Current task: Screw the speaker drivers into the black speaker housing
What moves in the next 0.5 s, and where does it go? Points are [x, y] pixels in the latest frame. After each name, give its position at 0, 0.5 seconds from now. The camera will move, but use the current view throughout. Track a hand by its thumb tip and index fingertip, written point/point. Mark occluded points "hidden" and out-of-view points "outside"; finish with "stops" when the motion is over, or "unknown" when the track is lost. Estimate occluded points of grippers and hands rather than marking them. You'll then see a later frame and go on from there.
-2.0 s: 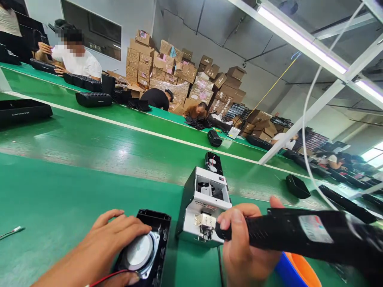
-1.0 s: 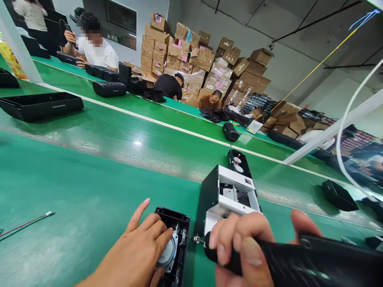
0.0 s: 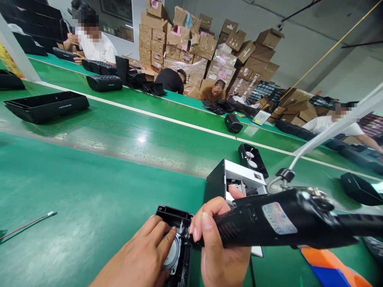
black electric screwdriver: [263, 222] [252, 224]
right hand: [205, 212]/[228, 192] [199, 212]/[215, 202]

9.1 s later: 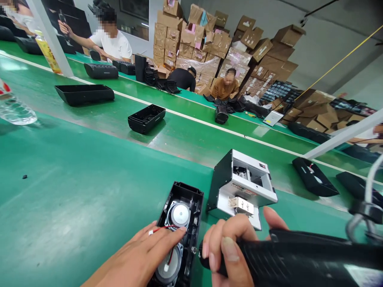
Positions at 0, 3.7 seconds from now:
black electric screwdriver: [302, 261] [281, 284]
black speaker housing with silver drivers: [177, 238] [183, 234]
left hand: [153, 283]/[185, 231] [171, 248]/[193, 243]
right hand: [233, 228]/[272, 209] [215, 257]/[244, 253]

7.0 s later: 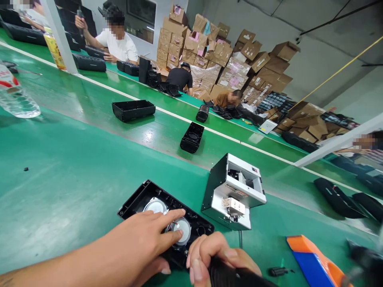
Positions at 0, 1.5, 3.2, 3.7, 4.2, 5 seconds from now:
black electric screwdriver: [233, 278] [280, 267] outside [328, 222] [309, 259] [265, 233]
black speaker housing with silver drivers: [168, 223] [172, 242] hidden [178, 231] [180, 233] [179, 234]
left hand: [165, 263]/[179, 240] [160, 266]/[176, 213] unknown
right hand: [202, 256]/[209, 262] [228, 243]/[241, 237] [274, 217]/[347, 223] [256, 202]/[285, 195] [236, 221]/[277, 205] [211, 219]/[229, 209]

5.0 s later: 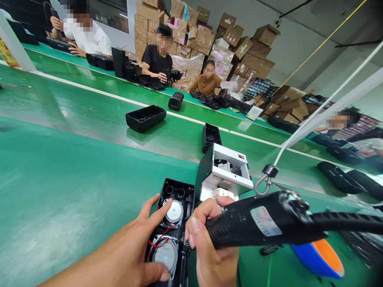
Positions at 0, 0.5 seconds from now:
black electric screwdriver: [251, 222] [229, 223]
right hand: [196, 215]/[215, 201] [183, 221]/[195, 212]

